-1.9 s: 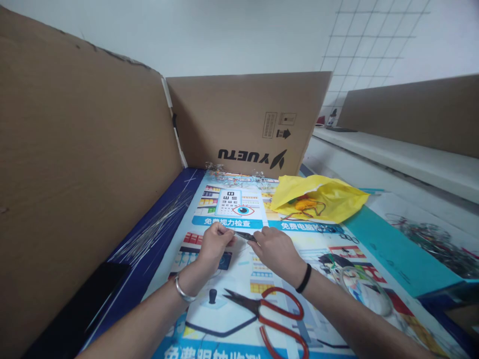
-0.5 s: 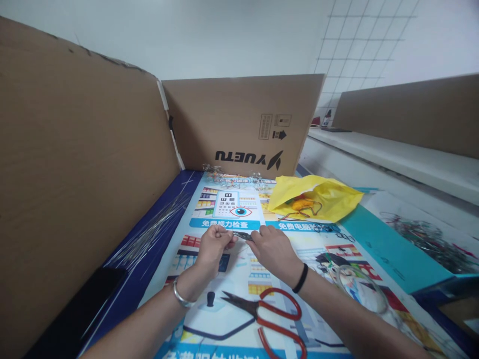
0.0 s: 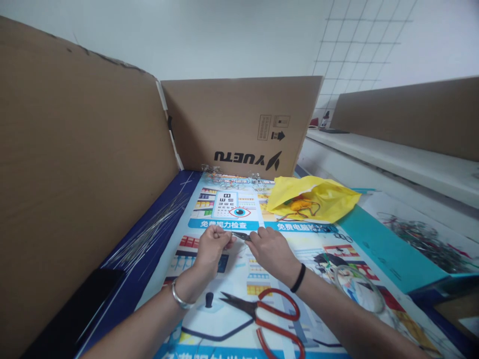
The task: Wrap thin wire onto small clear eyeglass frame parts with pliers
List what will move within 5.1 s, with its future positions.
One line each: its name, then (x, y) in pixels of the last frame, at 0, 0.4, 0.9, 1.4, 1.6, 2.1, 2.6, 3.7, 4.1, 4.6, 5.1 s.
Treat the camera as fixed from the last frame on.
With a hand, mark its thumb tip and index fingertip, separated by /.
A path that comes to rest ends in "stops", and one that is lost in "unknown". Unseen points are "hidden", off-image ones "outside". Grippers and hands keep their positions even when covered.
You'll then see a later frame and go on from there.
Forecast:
small clear frame part with thin wire: (234, 235) (233, 235) (233, 232) (233, 237) (234, 239) (233, 236) (231, 235) (232, 236) (234, 237) (235, 244) (233, 246)
left hand: (234, 231)/(223, 232) (233, 231)/(223, 232) (234, 232)/(228, 231) (236, 235)/(229, 233) (237, 236)/(228, 234) (236, 234)/(228, 233) (233, 232)/(224, 232) (235, 233)/(226, 232) (237, 237)/(228, 233) (237, 243)/(230, 237) (235, 247)/(230, 239)
right hand: (249, 243)/(254, 242) (249, 242)/(255, 241) (250, 241)/(256, 238) (251, 244)/(257, 241) (251, 245)/(257, 243) (250, 244)/(255, 244) (249, 243)/(255, 241) (250, 242)/(255, 243) (250, 244)/(255, 246) (252, 250)/(255, 247) (249, 253)/(254, 252)

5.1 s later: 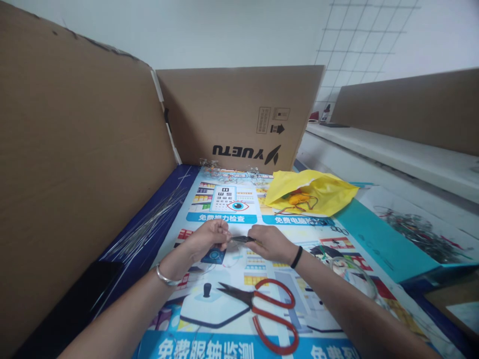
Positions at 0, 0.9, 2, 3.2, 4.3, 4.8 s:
small yellow-handled pliers: (245, 239) (244, 233) (242, 232) (245, 231) (245, 233) (230, 258)
small clear frame part with thin wire: (231, 238) (230, 226) (226, 223) (232, 230) (225, 226) (222, 229)
left hand: (232, 239)/(228, 231) (230, 229)/(228, 225) (225, 221)/(223, 228) (232, 229)/(229, 236) (225, 224)/(220, 232) (221, 228)/(218, 234)
right hand: (246, 245)/(251, 244) (244, 236)/(252, 243) (243, 235)/(248, 241) (244, 234)/(252, 240) (245, 236)/(252, 240) (232, 263)/(240, 259)

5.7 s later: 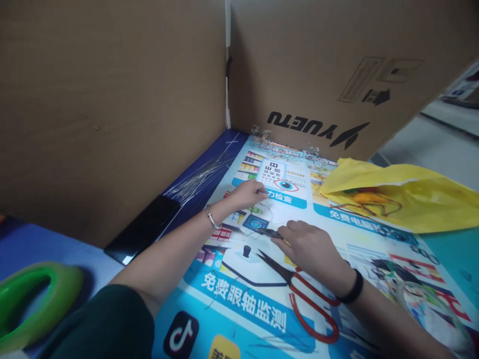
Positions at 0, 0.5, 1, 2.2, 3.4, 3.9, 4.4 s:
small yellow-handled pliers: (273, 234) (292, 218) (298, 206) (303, 208) (294, 214) (293, 215) (297, 218)
small clear frame part with thin wire: (267, 198) (276, 212) (289, 214) (290, 212) (278, 210) (280, 210) (284, 207)
left hand: (267, 196)/(266, 196) (276, 214)/(279, 215) (285, 212)/(292, 212) (293, 211)/(285, 213) (280, 199)/(276, 203) (282, 198)/(276, 202) (285, 199)/(282, 201)
right hand: (275, 239)/(284, 240) (292, 223)/(301, 223) (291, 216)/(292, 209) (294, 213)/(292, 217) (302, 215)/(303, 213) (304, 215)/(303, 213) (299, 221)/(302, 221)

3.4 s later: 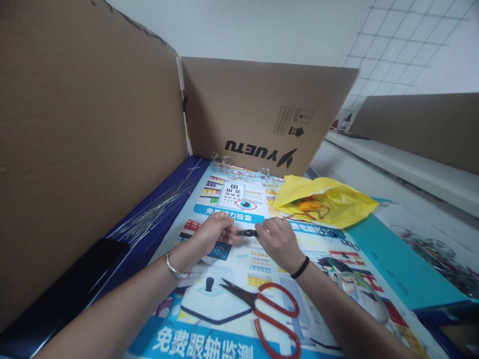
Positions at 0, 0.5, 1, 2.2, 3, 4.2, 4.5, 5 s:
small clear frame part with thin wire: (236, 231) (236, 231) (239, 228) (234, 236) (237, 235) (243, 220) stops
left hand: (236, 220)/(233, 225) (237, 219)/(233, 224) (239, 220)/(237, 222) (244, 225)/(240, 228) (241, 224)/(237, 227) (240, 218)/(240, 221) stops

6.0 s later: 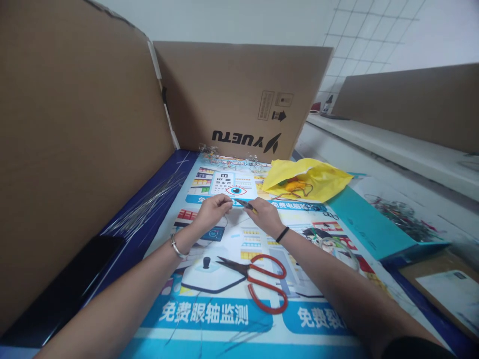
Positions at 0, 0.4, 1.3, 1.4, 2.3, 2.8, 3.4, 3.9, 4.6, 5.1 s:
small clear frame part with thin wire: (233, 202) (233, 204) (231, 204) (229, 203) (208, 196) (217, 212) (220, 211) stops
left hand: (232, 204)/(232, 207) (233, 204)/(233, 207) (228, 204)/(229, 205) (227, 203)/(228, 204) (206, 197)/(205, 199) (214, 215)/(217, 212) stops

